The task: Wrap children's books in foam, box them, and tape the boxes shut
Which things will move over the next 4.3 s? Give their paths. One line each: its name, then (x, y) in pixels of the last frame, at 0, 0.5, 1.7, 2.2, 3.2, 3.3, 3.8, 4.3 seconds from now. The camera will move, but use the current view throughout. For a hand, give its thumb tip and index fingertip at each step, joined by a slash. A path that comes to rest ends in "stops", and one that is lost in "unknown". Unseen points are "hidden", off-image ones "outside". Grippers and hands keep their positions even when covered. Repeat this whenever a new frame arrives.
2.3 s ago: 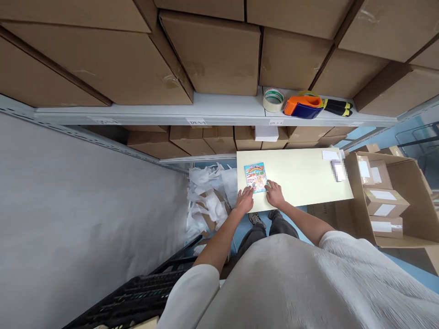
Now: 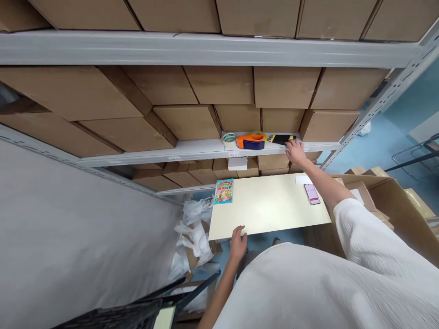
black and yellow utility knife: (281, 142) (282, 144) hidden (299, 197) stops
orange and blue tape dispenser: (251, 141) (251, 141) (251, 141) (249, 143) (283, 189) (284, 193) (288, 194) (289, 195)
left hand: (243, 233)/(245, 227) (248, 231)/(250, 226) (247, 234)/(251, 228) (242, 232)/(245, 226) (250, 232)/(254, 227) (251, 233)/(255, 229) (247, 235)/(251, 230) (237, 227)/(241, 221)
right hand: (286, 151)/(285, 144) (287, 149)/(287, 145) (290, 184)/(290, 183) (257, 147)/(255, 141) (283, 196)/(286, 194) (284, 200)/(287, 197) (285, 203)/(286, 198) (276, 202)/(278, 199)

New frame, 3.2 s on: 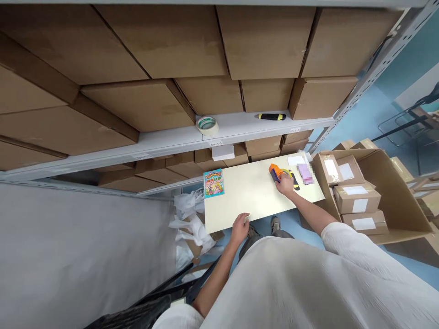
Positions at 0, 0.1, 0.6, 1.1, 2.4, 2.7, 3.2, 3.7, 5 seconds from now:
white foam wrapping sheet: hidden hidden hidden hidden (199, 230) (199, 230) (199, 230) (199, 232) (188, 237)
left hand: (247, 220)/(250, 215) (248, 221)/(251, 216) (244, 224)/(247, 219) (233, 218)/(236, 212) (201, 262)/(197, 256) (190, 257)/(186, 254) (195, 247)/(193, 248) unknown
right hand: (277, 181)/(280, 179) (278, 184)/(280, 181) (279, 187)/(280, 182) (270, 187)/(271, 184) (202, 228)/(201, 228) (187, 234)/(185, 234) (194, 226)/(195, 226) (201, 231)/(198, 228) unknown

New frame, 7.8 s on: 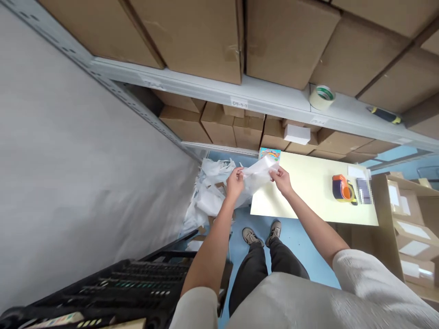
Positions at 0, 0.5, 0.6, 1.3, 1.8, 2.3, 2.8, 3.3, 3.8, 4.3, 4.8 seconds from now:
colorful children's book: (270, 154) (270, 154) (270, 154) (270, 154) (270, 154) (270, 154) (269, 163) (269, 162) (288, 165) (298, 184) (291, 189)
white foam wrapping sheet: (256, 176) (272, 179) (275, 179) (277, 189) (278, 193) stops
left hand: (241, 173)/(244, 169) (280, 183)/(281, 177) (283, 190)/(283, 182) (280, 205)/(285, 204) (277, 204)/(275, 189) (274, 205)/(276, 193) (270, 193)/(269, 178) (271, 193)/(268, 178) (276, 198)/(272, 183) (277, 194)/(278, 185) (288, 198)/(282, 185)
right hand: (268, 170)/(270, 170) (294, 181)/(294, 186) (299, 180)/(297, 185) (288, 189)/(288, 180) (290, 197)/(294, 184) (285, 198)/(286, 187) (276, 175)/(276, 172) (274, 173)/(275, 171) (296, 175)/(296, 172) (305, 194)/(305, 191) (303, 203)/(298, 197)

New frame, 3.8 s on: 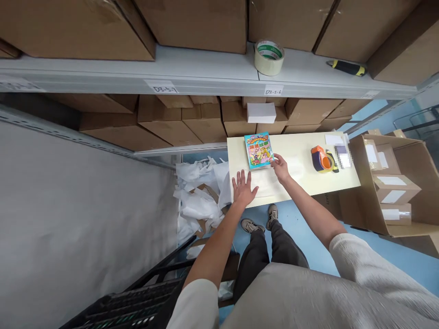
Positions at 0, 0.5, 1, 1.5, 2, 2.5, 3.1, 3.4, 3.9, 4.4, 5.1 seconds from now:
colorful children's book: (259, 151) (275, 168) (270, 174) (269, 174) (268, 175) (267, 174) (270, 170) (269, 172) (267, 176) (282, 168) (286, 168)
white foam wrapping sheet: (266, 181) (266, 181) (266, 181) (276, 172) (277, 171) (261, 177) (248, 181) (247, 179) (248, 179) (255, 174) (259, 173)
left hand: (257, 187)/(250, 173) (257, 183)/(257, 173) (269, 184)/(260, 172) (268, 184)/(259, 173) (268, 185)/(261, 173) (269, 184)/(261, 173) (269, 182)/(274, 173) (260, 177)/(264, 170) (263, 185)/(266, 176) (269, 180)/(271, 171) (248, 183)/(248, 174)
right hand: (270, 160)/(271, 156) (284, 176)/(284, 172) (285, 185)/(280, 180) (295, 173)/(293, 165) (296, 170)/(293, 169) (281, 173)/(278, 172) (267, 196)/(259, 186) (270, 199)/(259, 193) (276, 173)/(277, 175) (291, 164)/(293, 166) (296, 166)/(297, 162)

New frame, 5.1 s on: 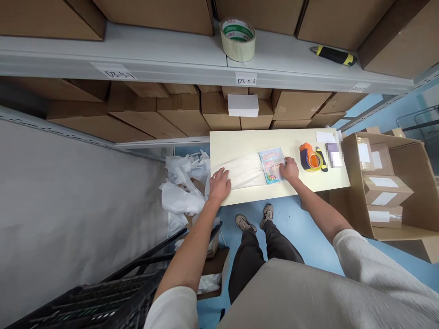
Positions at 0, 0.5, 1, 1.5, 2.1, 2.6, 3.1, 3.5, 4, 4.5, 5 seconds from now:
white foam wrapping sheet: (247, 170) (244, 172) (237, 173) (235, 170) (235, 169) (234, 168) (237, 168) (239, 170) (236, 169) (240, 167) (246, 170)
left hand: (229, 180)/(230, 171) (222, 181)/(225, 174) (210, 167)/(214, 166) (224, 177)/(225, 174) (218, 179)/(222, 181) (222, 183)/(225, 180) (213, 186)/(219, 184) (211, 190)/(220, 186) (218, 186)/(219, 174) (220, 188)/(225, 171) (263, 178)/(269, 169)
right hand: (282, 164)/(284, 160) (261, 173)/(256, 170) (249, 175)/(245, 170) (238, 181)/(238, 171) (244, 185)/(239, 176) (236, 181)/(237, 174) (241, 184)/(236, 179) (237, 191)/(234, 190) (238, 184)/(235, 174) (246, 182)/(243, 174) (295, 167)/(295, 160)

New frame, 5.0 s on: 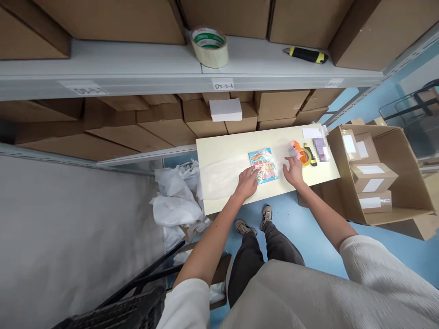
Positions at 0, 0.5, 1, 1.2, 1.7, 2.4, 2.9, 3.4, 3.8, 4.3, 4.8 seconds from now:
colorful children's book: (263, 165) (262, 163) (263, 163) (260, 164) (260, 165) (257, 165) (238, 171) (236, 172) (249, 168) (258, 166) (258, 165)
white foam wrapping sheet: (237, 174) (244, 171) (242, 171) (239, 171) (232, 174) (230, 173) (226, 175) (226, 176) (233, 175) stops
left hand: (255, 179)/(259, 170) (276, 170)/(280, 164) (272, 157)/(269, 161) (263, 161)/(261, 165) (251, 168)/(250, 165) (249, 169)/(253, 167) (221, 164)/(221, 163) (228, 181)/(224, 176) (243, 180)/(241, 172) (221, 183)/(225, 177) (210, 177)/(214, 176)
right hand: (284, 165)/(284, 158) (299, 154)/(296, 154) (274, 166)/(271, 164) (268, 170)/(266, 164) (273, 166)/(273, 161) (262, 159)/(266, 160) (255, 161)/(253, 165) (250, 173)/(250, 172) (259, 169)/(260, 169) (267, 166)/(268, 160) (232, 188)/(231, 185)

